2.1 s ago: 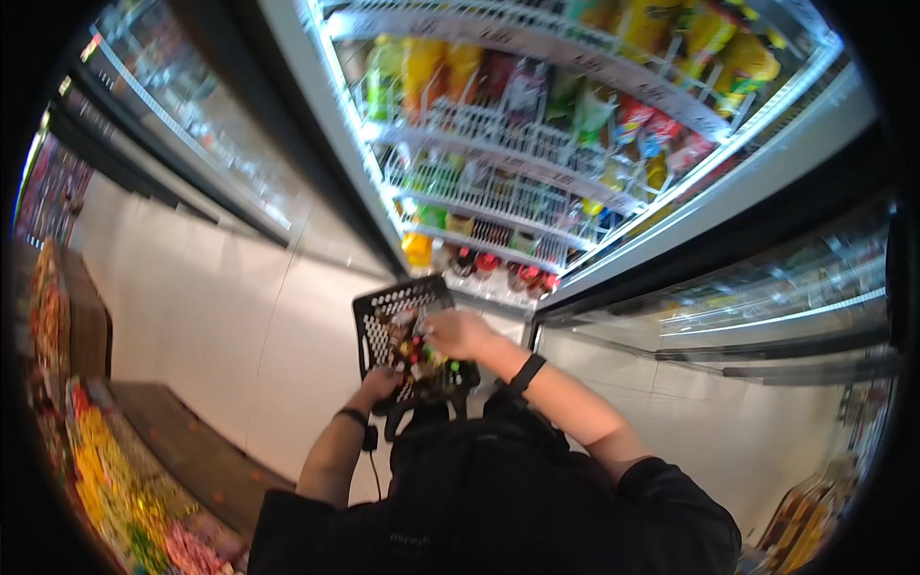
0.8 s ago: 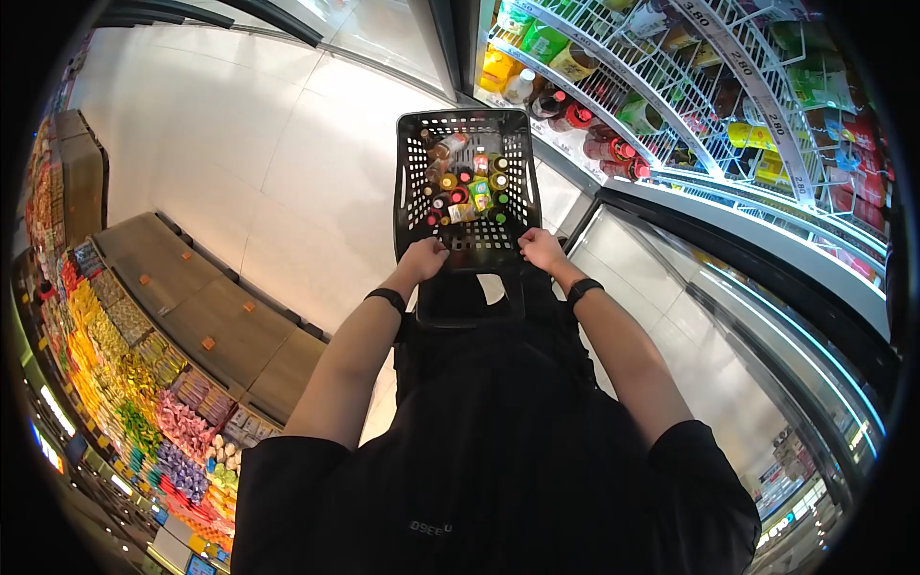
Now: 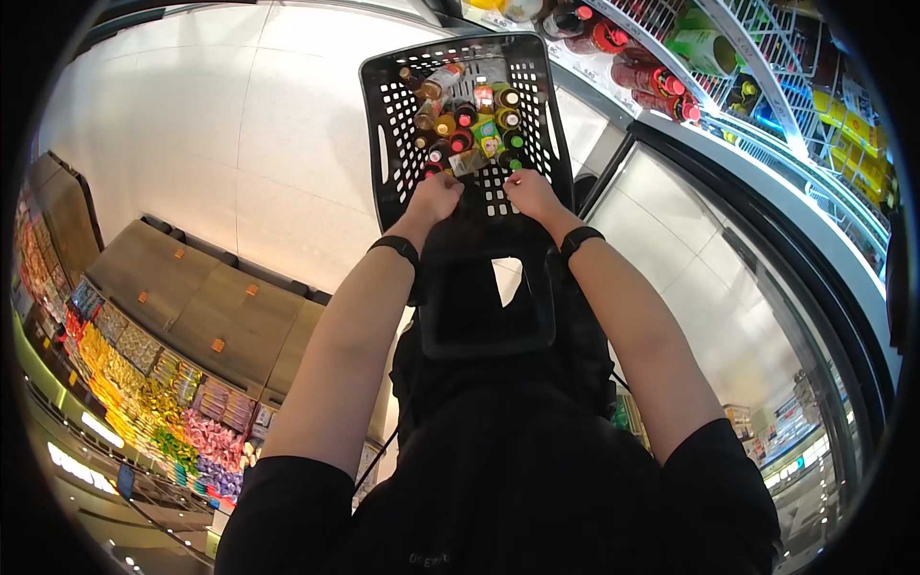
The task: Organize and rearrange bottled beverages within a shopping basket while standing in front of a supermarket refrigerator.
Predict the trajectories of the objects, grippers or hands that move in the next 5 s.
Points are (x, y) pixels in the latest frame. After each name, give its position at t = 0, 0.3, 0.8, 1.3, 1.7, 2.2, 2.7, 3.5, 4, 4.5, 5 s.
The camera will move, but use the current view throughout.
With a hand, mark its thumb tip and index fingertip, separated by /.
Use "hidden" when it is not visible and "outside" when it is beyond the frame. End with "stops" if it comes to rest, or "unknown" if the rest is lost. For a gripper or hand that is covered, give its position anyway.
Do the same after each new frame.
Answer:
orange drink carton with straw: (467, 162) (467, 162) (467, 162) (466, 163) (466, 166) (467, 159) (464, 164) (610, 210) hidden hidden hidden
left hand: (461, 187)/(452, 186) (462, 163)/(457, 164) (471, 161)/(467, 164) (452, 166)/(448, 166) (458, 167)/(450, 164) (463, 162)/(445, 165) (468, 185)/(470, 183) (581, 265)/(608, 213) unknown
right hand: (505, 184)/(509, 184) (503, 173)/(503, 179) (489, 162)/(490, 165) (483, 171)/(485, 172) (477, 169)/(475, 173) (474, 157)/(469, 161) (476, 158)/(479, 158) (722, 233)/(640, 187) unknown

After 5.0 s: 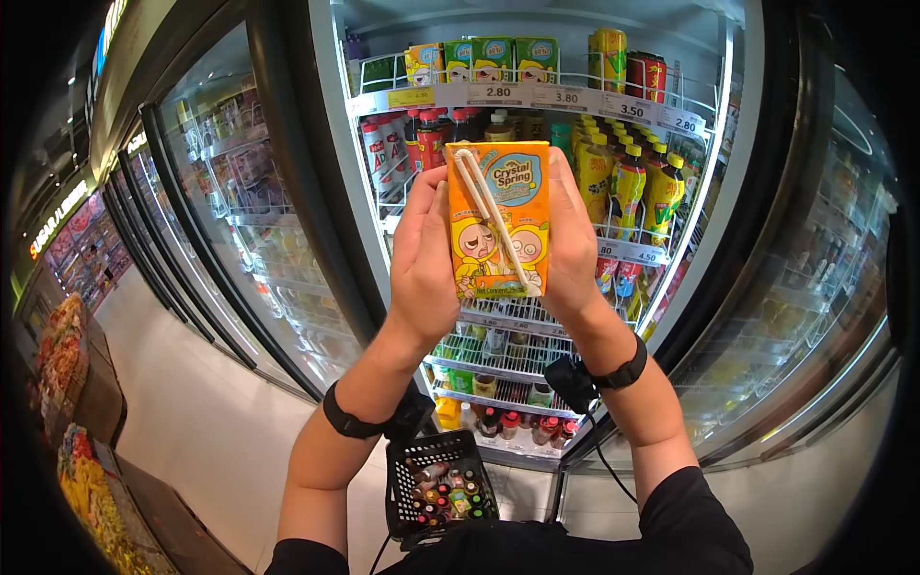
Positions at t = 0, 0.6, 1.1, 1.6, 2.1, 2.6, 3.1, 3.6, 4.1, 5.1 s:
orange drink carton with straw: (497, 220) (423, 133) (405, 37) (403, 52) (418, 67) (410, 73) stops
left hand: (435, 193)/(467, 170) (380, 106)/(401, 100) (424, 59)/(397, 39) (421, 67)/(397, 47) (416, 70)/(393, 58) (438, 432)/(443, 419) (415, 503)/(412, 503) (437, 499)/(440, 503) (451, 506)/(456, 504) (439, 507)/(442, 507)
right hand: (545, 171)/(510, 144) (411, 98)/(430, 83) (399, 30)/(398, 8) (403, 50)/(406, 30) (425, 48)/(430, 44) (411, 407)/(404, 393) (460, 499)/(467, 497) (451, 511)/(456, 511) (451, 496)/(448, 486) (441, 495)/(444, 482)

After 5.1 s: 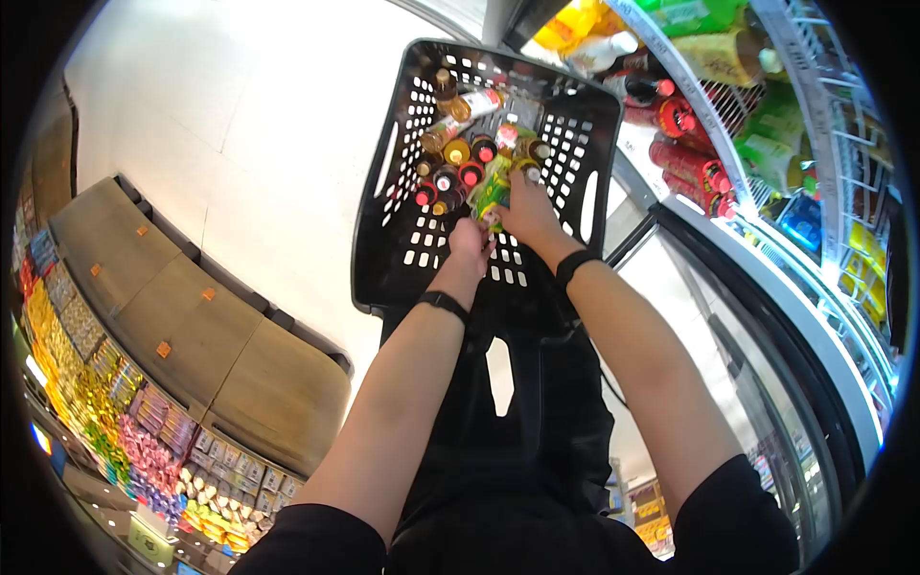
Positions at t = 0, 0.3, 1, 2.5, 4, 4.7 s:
green cartoon drink carton: (493, 198) (510, 250) hidden hidden hidden hidden
left hand: (479, 222)/(483, 222) (471, 282)/(480, 272) unknown
right hand: (496, 209)/(513, 178) (518, 274)/(539, 227) unknown

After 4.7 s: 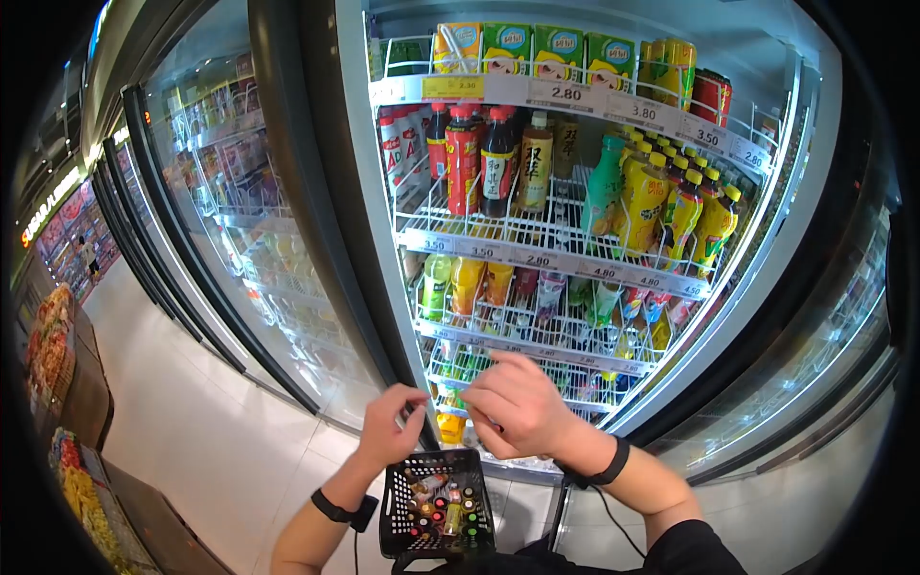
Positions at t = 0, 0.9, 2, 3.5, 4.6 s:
left hand: (421, 409)/(424, 398) (427, 553)/(425, 554) (428, 555)/(428, 555) (433, 558)/(431, 558) (449, 562)/(449, 563)
right hand: (477, 413)/(471, 400) (510, 546)/(514, 544) (515, 539)/(518, 539) (516, 540)/(518, 542) (501, 538)/(503, 538)

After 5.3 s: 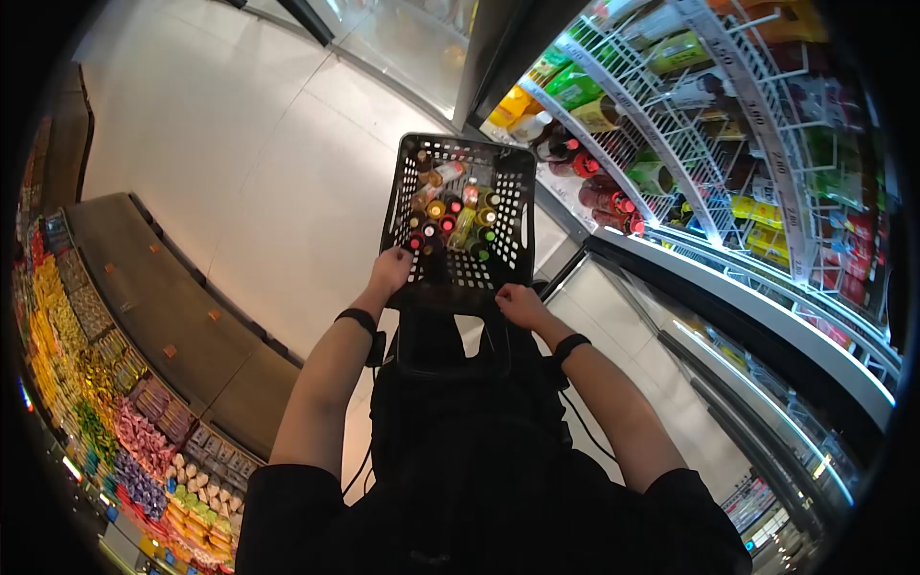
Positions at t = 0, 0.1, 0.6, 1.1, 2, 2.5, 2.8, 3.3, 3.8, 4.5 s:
orange juice bottle with yellow cap: (436, 210) (436, 210) (436, 210) (439, 205) (451, 228) (446, 247) (564, 299) hidden hidden hidden
left hand: (409, 254)/(408, 259) (417, 247)/(414, 252) (436, 232)/(430, 236) (443, 214)/(428, 217) (449, 238)/(430, 245) (443, 204)/(406, 220) (682, 185)/(590, 198) unknown
right hand: (497, 299)/(500, 299) (492, 285)/(494, 287) (467, 241)/(468, 243) (441, 226)/(439, 228) (464, 205)/(449, 210) (471, 237)/(440, 253) (591, 296)/(515, 319) (772, 573)/(793, 505) unknown

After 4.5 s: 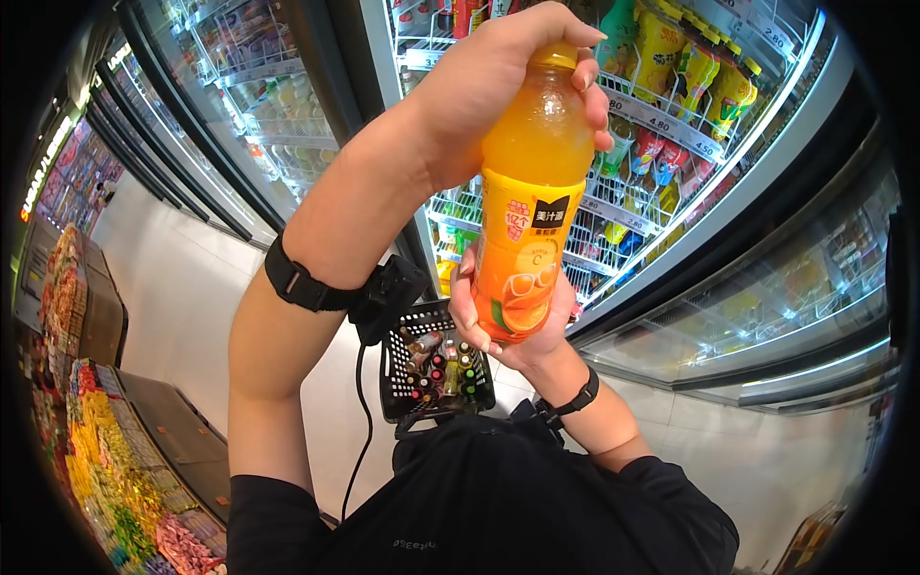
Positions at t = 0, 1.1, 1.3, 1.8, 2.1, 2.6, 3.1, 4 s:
orange juice bottle with yellow cap: (530, 201) (420, 291) (442, 258) (503, 127) (488, 121) (497, 111) (495, 131) (503, 112)
left hand: (590, 29)/(573, 82) (437, 222)/(426, 265) (445, 169)/(473, 190) (491, 160)/(473, 130) (486, 136)/(472, 115) (488, 131)/(479, 111) (492, 124)/(491, 103) (497, 127)/(490, 89)
right hand: (555, 237)/(465, 263) (426, 334)/(432, 267) (434, 286)/(448, 233) (476, 138)/(501, 107) (477, 131)/(491, 97) (490, 123)/(498, 86) (496, 142)/(485, 113) (496, 116)/(505, 79)

